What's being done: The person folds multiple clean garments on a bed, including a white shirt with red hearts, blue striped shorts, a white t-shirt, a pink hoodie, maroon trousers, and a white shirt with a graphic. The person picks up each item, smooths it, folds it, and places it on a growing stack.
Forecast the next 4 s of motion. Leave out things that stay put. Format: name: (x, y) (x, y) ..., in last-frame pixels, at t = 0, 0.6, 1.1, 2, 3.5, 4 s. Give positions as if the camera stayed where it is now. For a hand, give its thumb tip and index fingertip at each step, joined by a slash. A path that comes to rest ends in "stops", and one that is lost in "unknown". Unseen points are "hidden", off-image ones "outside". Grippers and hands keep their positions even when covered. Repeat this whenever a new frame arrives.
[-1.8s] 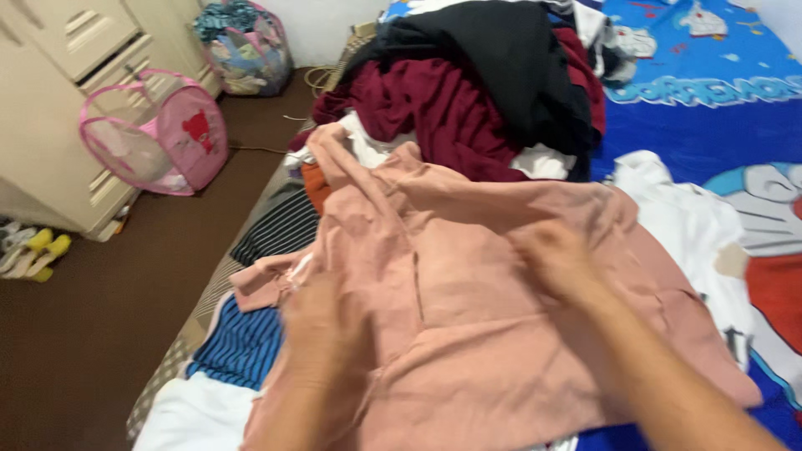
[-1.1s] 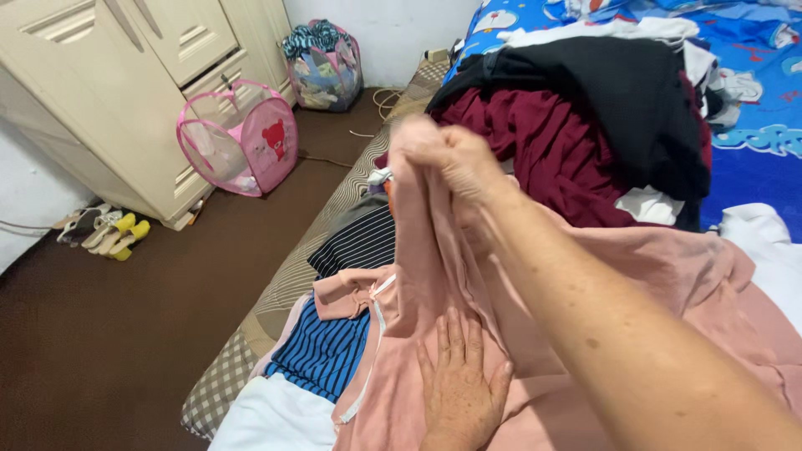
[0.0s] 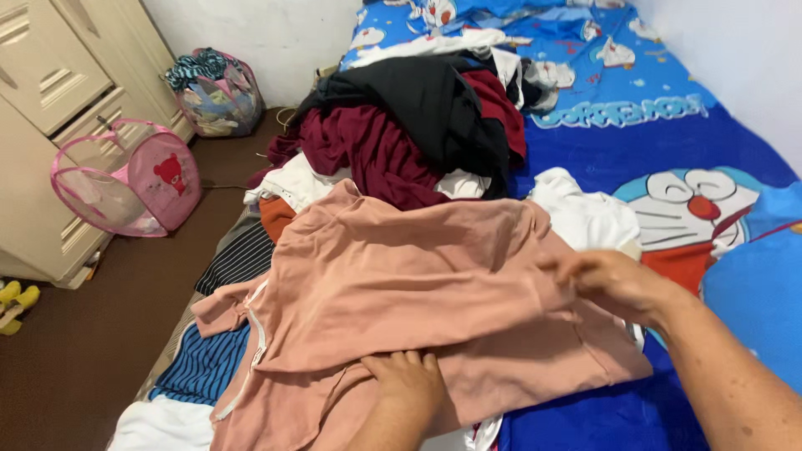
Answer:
pink sweatshirt: (426, 307) (431, 300) (430, 282) (434, 350) (465, 295) (449, 348)
left hand: (438, 379)/(426, 352) (387, 247)/(380, 242) (356, 196)/(346, 217) (331, 289)/(297, 297) (415, 301)/(437, 269) (355, 325)/(335, 323)
right hand: (562, 281)/(553, 281) (544, 315)/(552, 313) (520, 231)/(505, 206) (532, 302)/(536, 281) (599, 88)/(594, 51) (615, 307)/(619, 312)

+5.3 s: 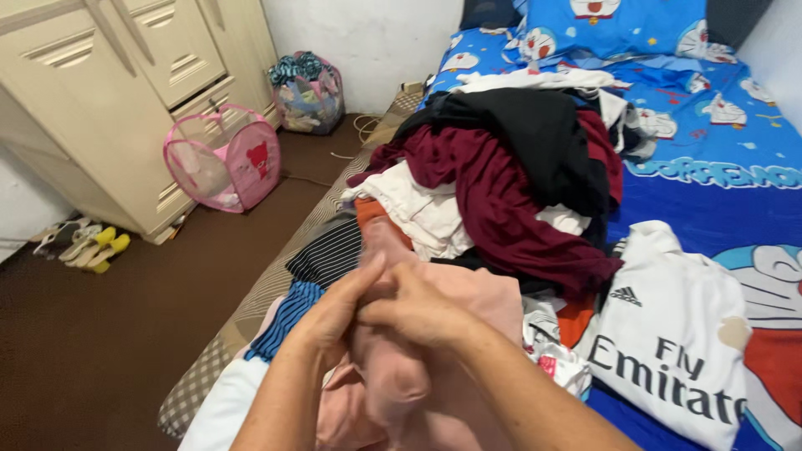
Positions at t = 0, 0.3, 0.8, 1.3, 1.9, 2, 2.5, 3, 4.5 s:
pink sweatshirt: (432, 370) (400, 370) (390, 378) (415, 359) (463, 184) (486, 183) (755, 249) outside (671, 321)
left hand: (380, 262)/(389, 274) (329, 325)/(328, 330) (418, 334)/(396, 297) (409, 310)/(384, 309) (376, 119)/(495, 149) (425, 131)/(523, 161) (663, 165)/(682, 179) outside (631, 259)/(629, 232)
right hand: (374, 314)/(383, 289) (417, 287)/(420, 288) (449, 286)/(475, 286) (439, 310)/(441, 294) (438, 373)/(406, 309) (481, 316)/(458, 227) (747, 5)/(693, 19) outside (637, 311)/(655, 284)

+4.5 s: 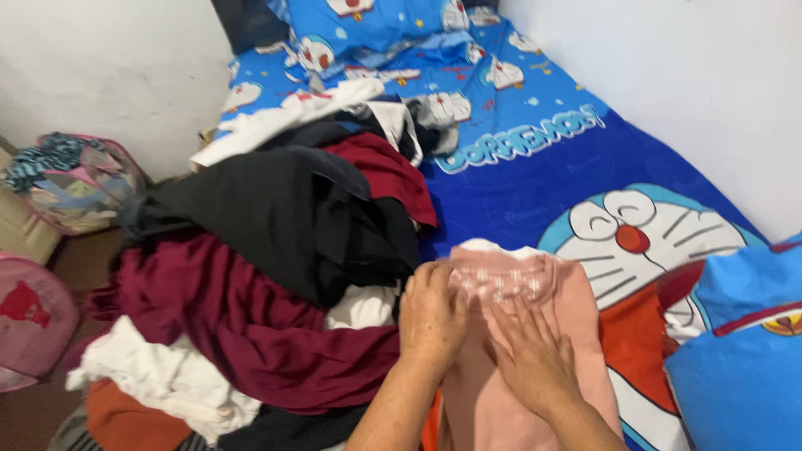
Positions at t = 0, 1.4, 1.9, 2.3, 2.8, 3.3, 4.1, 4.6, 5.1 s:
pink sweatshirt: (526, 351) (565, 402) stops
maroon trousers: (244, 319) outside hidden hidden hidden hidden hidden hidden hidden
left hand: (459, 292)/(445, 259) outside unknown
right hand: (496, 337)/(503, 294) (151, 171)/(138, 225) unknown

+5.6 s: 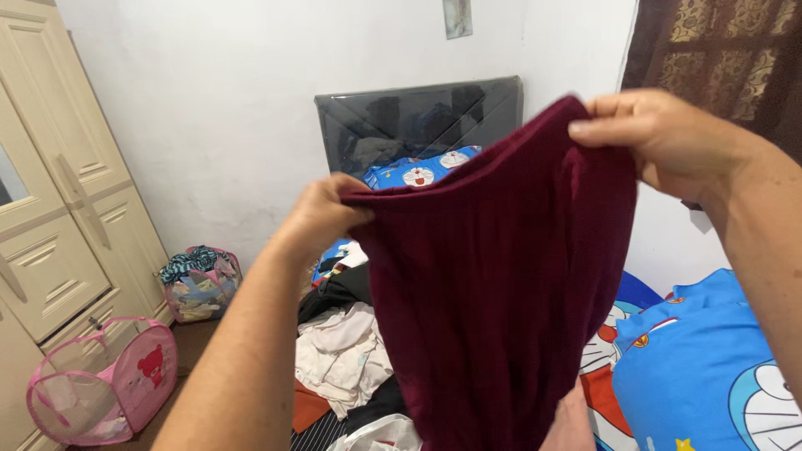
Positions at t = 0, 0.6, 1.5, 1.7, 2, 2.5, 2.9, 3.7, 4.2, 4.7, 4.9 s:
maroon trousers: (495, 294) (480, 266) (472, 322) (470, 293) (489, 275) (478, 286) (467, 298) (455, 331) (468, 284) (461, 350) (444, 332)
left hand: (371, 213)/(369, 200) (337, 88)/(343, 90) (343, 221)/(349, 220) (352, 200)/(362, 185) (421, 132)/(406, 58) (445, 203)/(460, 192) (426, 156)/(440, 151) (420, 200)/(434, 208) (381, 210)/(420, 209) (397, 233)/(406, 228) (395, 239)/(403, 230)
right hand: (577, 130)/(563, 132) (599, 56)/(593, 41) (562, 210)/(568, 205) (598, 154)/(595, 129) (545, 92)/(528, 60) (519, 82)/(522, 116) (500, 219)/(450, 236) (486, 243)/(451, 252) (501, 186)/(481, 166) (497, 234)/(487, 219) (491, 267)/(474, 230)

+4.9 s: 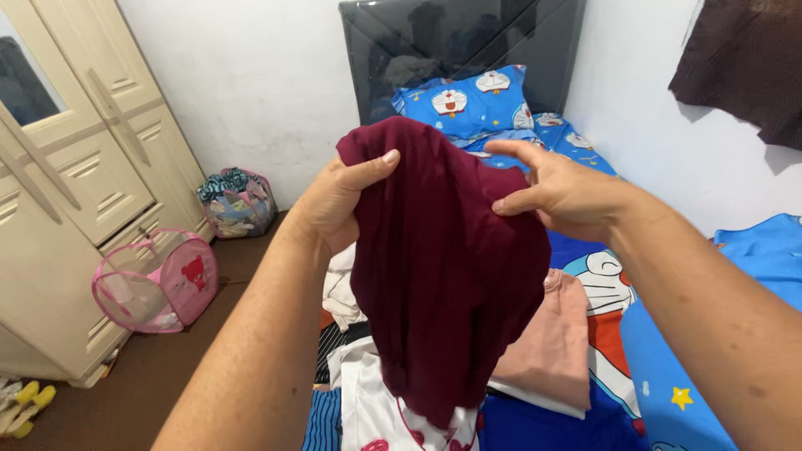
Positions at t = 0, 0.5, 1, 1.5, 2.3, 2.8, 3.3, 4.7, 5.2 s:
maroon trousers: (445, 263) (406, 241) (465, 288) (429, 308) (441, 266) (331, 254) (254, 277) (262, 355) (291, 408)
left hand: (390, 154)/(402, 145) (332, 137)/(358, 145) (470, 206)/(450, 151) (450, 207)/(454, 199) (359, 127)/(408, 129) (233, 148)/(281, 137) (171, 210)/(194, 211) (202, 387)/(207, 387) outside
right hand: (506, 194)/(491, 151) (503, 173)/(493, 167) (446, 159)/(437, 160) (519, 267)/(488, 250) (499, 195)/(446, 214) (422, 166)/(357, 179) (311, 187)/(302, 182) (349, 361)/(344, 353) (368, 406)/(369, 399)

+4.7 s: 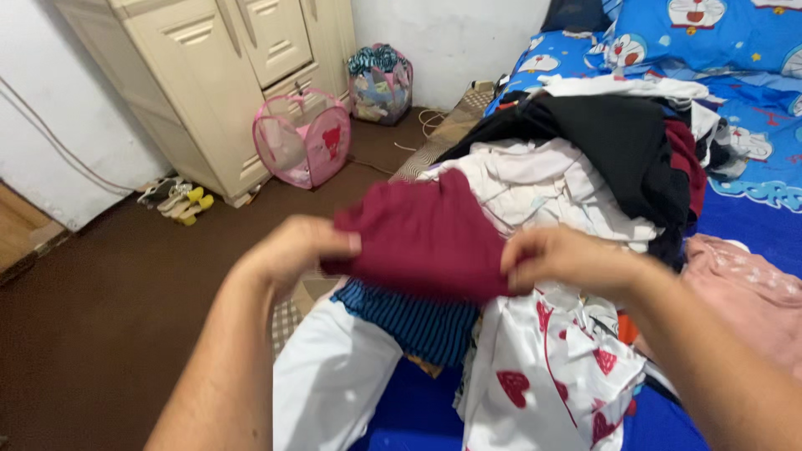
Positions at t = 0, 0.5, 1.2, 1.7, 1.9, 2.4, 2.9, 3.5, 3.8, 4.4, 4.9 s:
maroon trousers: (426, 241) (419, 304) (415, 268) (411, 278) (419, 252) (618, 268) outside outside outside hidden hidden
white shirt with red hearts: (551, 370) (551, 370) (551, 370) (551, 370) (551, 370) (551, 370) (551, 370) (551, 370) (568, 365) (524, 312) (537, 297)
plain white garment: (533, 167) (533, 167) (533, 167) (533, 167) (533, 167) (533, 167) (533, 167) (533, 167) (533, 167) (533, 167) (540, 62)
left hand: (355, 248)/(355, 250) (353, 339)/(354, 344) (393, 249)/(360, 240) (385, 259)/(356, 250) (389, 229)/(370, 238) (546, 241)/(566, 244) outside (611, 403)/(596, 390) (531, 321)/(509, 292) (478, 262)/(461, 255) (471, 218)/(463, 216)
right hand: (514, 285)/(509, 275) (498, 338)/(499, 331) (430, 253)/(451, 228) (424, 250)/(420, 253) (442, 210)/(430, 213) (696, 250)/(662, 239) outside outside (596, 377)/(619, 377) (565, 296)/(572, 288) (584, 205)/(589, 193)

